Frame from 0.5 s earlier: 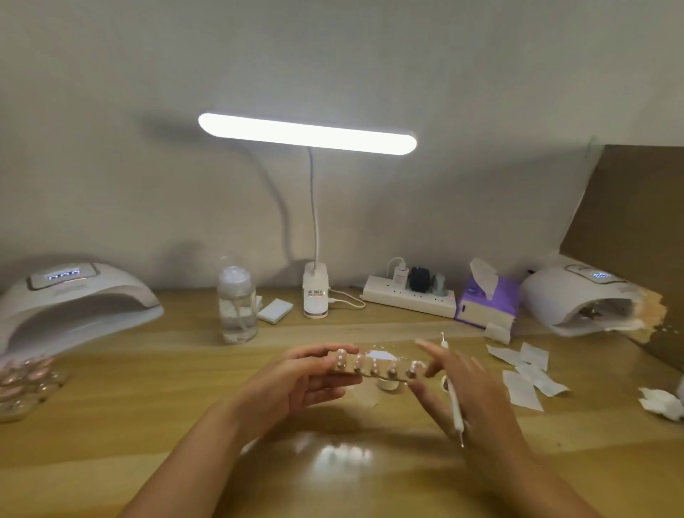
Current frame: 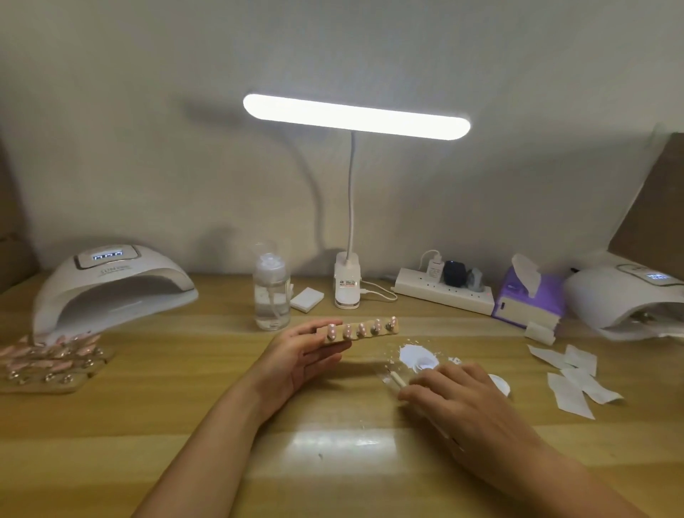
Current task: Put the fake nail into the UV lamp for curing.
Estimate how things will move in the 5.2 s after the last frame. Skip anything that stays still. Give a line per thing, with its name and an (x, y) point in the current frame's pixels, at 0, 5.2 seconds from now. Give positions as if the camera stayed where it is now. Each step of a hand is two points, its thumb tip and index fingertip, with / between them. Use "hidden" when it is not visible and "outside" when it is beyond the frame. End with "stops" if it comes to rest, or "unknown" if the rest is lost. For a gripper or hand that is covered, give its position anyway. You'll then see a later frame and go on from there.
white dotting tool: (419, 402) (394, 383)
wooden holder strip with dotted nails: (361, 332) (640, 323)
left hand: (329, 337)/(345, 322) (652, 356)/(644, 380)

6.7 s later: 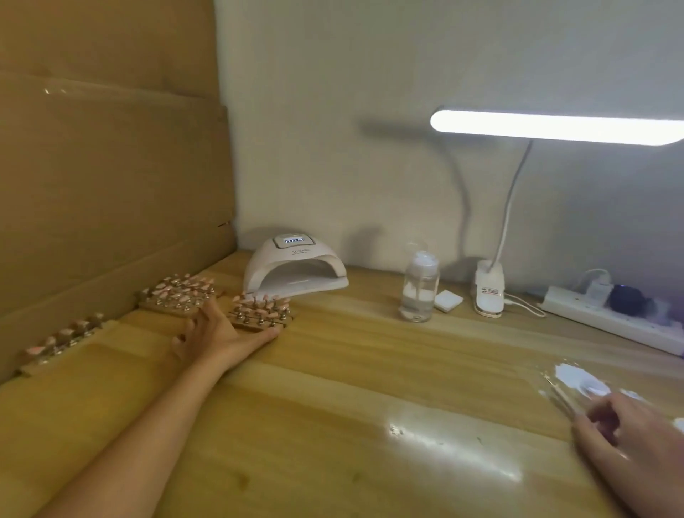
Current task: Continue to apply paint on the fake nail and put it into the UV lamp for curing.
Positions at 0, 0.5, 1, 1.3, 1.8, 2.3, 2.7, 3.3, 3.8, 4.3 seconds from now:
white dotting tool: (570, 403) (611, 392) (646, 373) outside (664, 393) (655, 392) (655, 393) (670, 393) (681, 408) (639, 406)
wooden holder strip with pink nails: (254, 324) (321, 349) (469, 374) (455, 368) stops
pink fake nail on metal peg: hidden (345, 331) (492, 365) (501, 364) (502, 364) (561, 391) (554, 399) (551, 402) stops
pink fake nail on metal peg: hidden (329, 334) (475, 362) hidden hidden hidden (485, 355) (485, 355) (485, 355) hidden
left hand: (281, 328)/(209, 300) (302, 364)/(291, 355) (447, 373)/(442, 358) (500, 371)/(493, 342) (513, 371)/(499, 366) (564, 400)/(563, 396) (560, 402)/(557, 402) (554, 409)/(556, 407) (556, 402)/(551, 401) (549, 405)/(549, 403)
right hand: (575, 435)/(590, 433) (603, 390)/(624, 380) (624, 377)/(645, 369) (666, 358)/(649, 370) (628, 368)/(643, 396) (616, 369)/(631, 394) (614, 368)/(625, 392) (635, 362)/(634, 385) (618, 357)/(615, 371) (577, 386)/(600, 401)

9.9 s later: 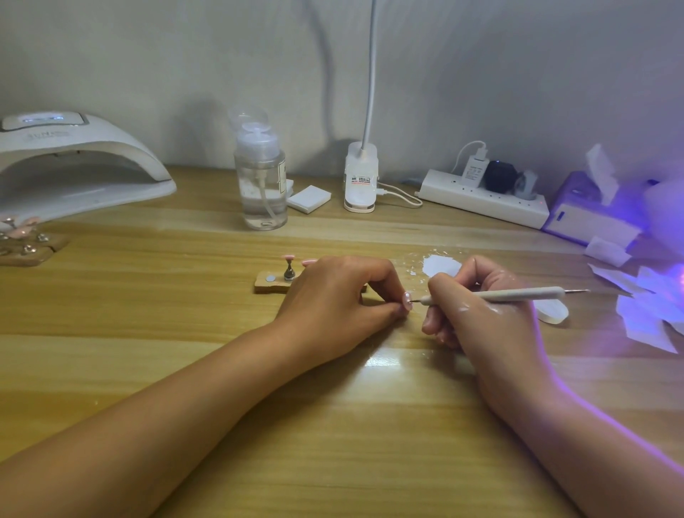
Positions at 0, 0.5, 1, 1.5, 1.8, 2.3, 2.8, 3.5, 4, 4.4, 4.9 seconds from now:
white dotting tool: (498, 296) (502, 297) (498, 297) (500, 296) (500, 296) (501, 297) (502, 296) (499, 297) (528, 300) (470, 300) (472, 306)
pink fake nail on metal peg: (407, 301) (407, 301) (407, 301) (407, 300) (407, 300) (407, 301) (407, 300) (407, 300) (410, 298) (410, 267) (416, 257)
left hand: (406, 309)/(406, 308) (406, 308)/(405, 307) (404, 309)/(405, 307) (405, 308)/(404, 305) (405, 309)/(406, 305) (405, 309)/(406, 305) (404, 308)/(405, 306) (405, 307)/(404, 306) (410, 304)/(411, 300) (414, 279)/(403, 257) (399, 269)/(412, 255)
right hand: (431, 289)/(450, 302) (434, 293)/(448, 311) (431, 295)/(447, 310) (434, 294)/(447, 309) (434, 295)/(450, 312) (436, 293)/(448, 309) (435, 294)/(450, 310) (434, 294)/(449, 311) (466, 236)/(482, 275) (425, 272)/(417, 267) (410, 275)/(419, 269)

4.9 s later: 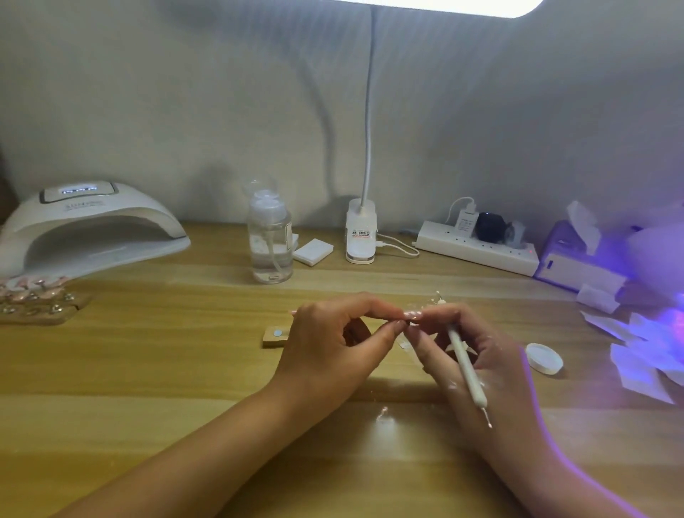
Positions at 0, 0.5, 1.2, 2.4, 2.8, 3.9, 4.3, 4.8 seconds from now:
white dotting tool: (465, 363) (470, 361) (473, 358) (461, 358) (444, 364) (456, 360) (518, 351) (525, 328)
wooden holder strip with pink nails: (286, 336) (286, 336) (286, 336) (367, 335) (371, 345) (316, 316) stops
pink fake nail on metal peg: (411, 316) (411, 322) (411, 326) (405, 326) (416, 346) (351, 304) stops
pink fake nail on metal peg: hidden hidden hidden (384, 321) (395, 338) (412, 338) (403, 345) (408, 351)
left hand: (397, 325)/(408, 313) (408, 326)/(404, 309) (407, 326)/(402, 295) (368, 345)/(376, 321) (381, 354)/(383, 334) (417, 377)/(420, 347) (404, 359)/(411, 353) (413, 357)/(414, 363)
right hand: (407, 332)/(414, 328) (413, 332)/(413, 330) (405, 335)/(416, 333) (402, 336)/(407, 333) (392, 354)/(412, 322) (398, 345)/(436, 325) (481, 297)/(466, 294) (487, 321)/(507, 331)

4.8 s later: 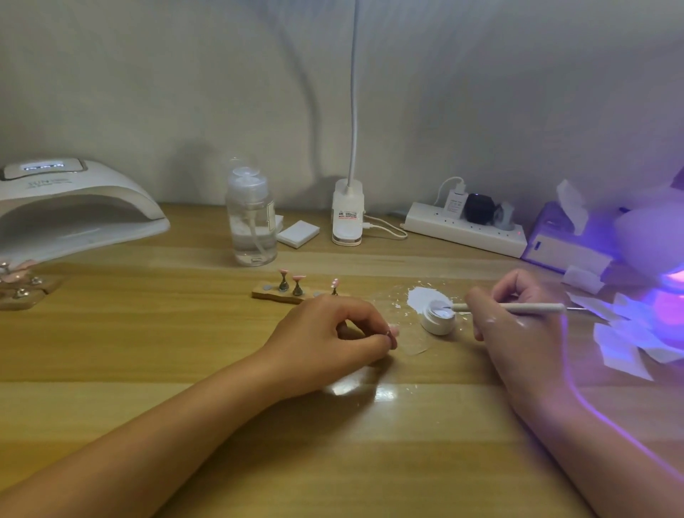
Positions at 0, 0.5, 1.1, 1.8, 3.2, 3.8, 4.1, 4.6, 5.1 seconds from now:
white dotting tool: (510, 308) (500, 309) (507, 308) (484, 328) stops
left hand: (397, 338)/(398, 344) (373, 326)/(396, 332) (396, 340)/(399, 335) (391, 339)/(398, 335) (391, 339)/(398, 336) (392, 338)/(398, 336) (391, 338)/(398, 336) (393, 338)/(399, 335) (396, 335)/(399, 334)
right hand: (472, 301)/(492, 311) (460, 292)/(483, 307) (468, 282)/(488, 301) (413, 316)/(436, 331) (408, 319)/(429, 328) (410, 318)/(435, 334) (410, 323)/(430, 335) (409, 322)/(428, 335) (419, 326)/(441, 346)

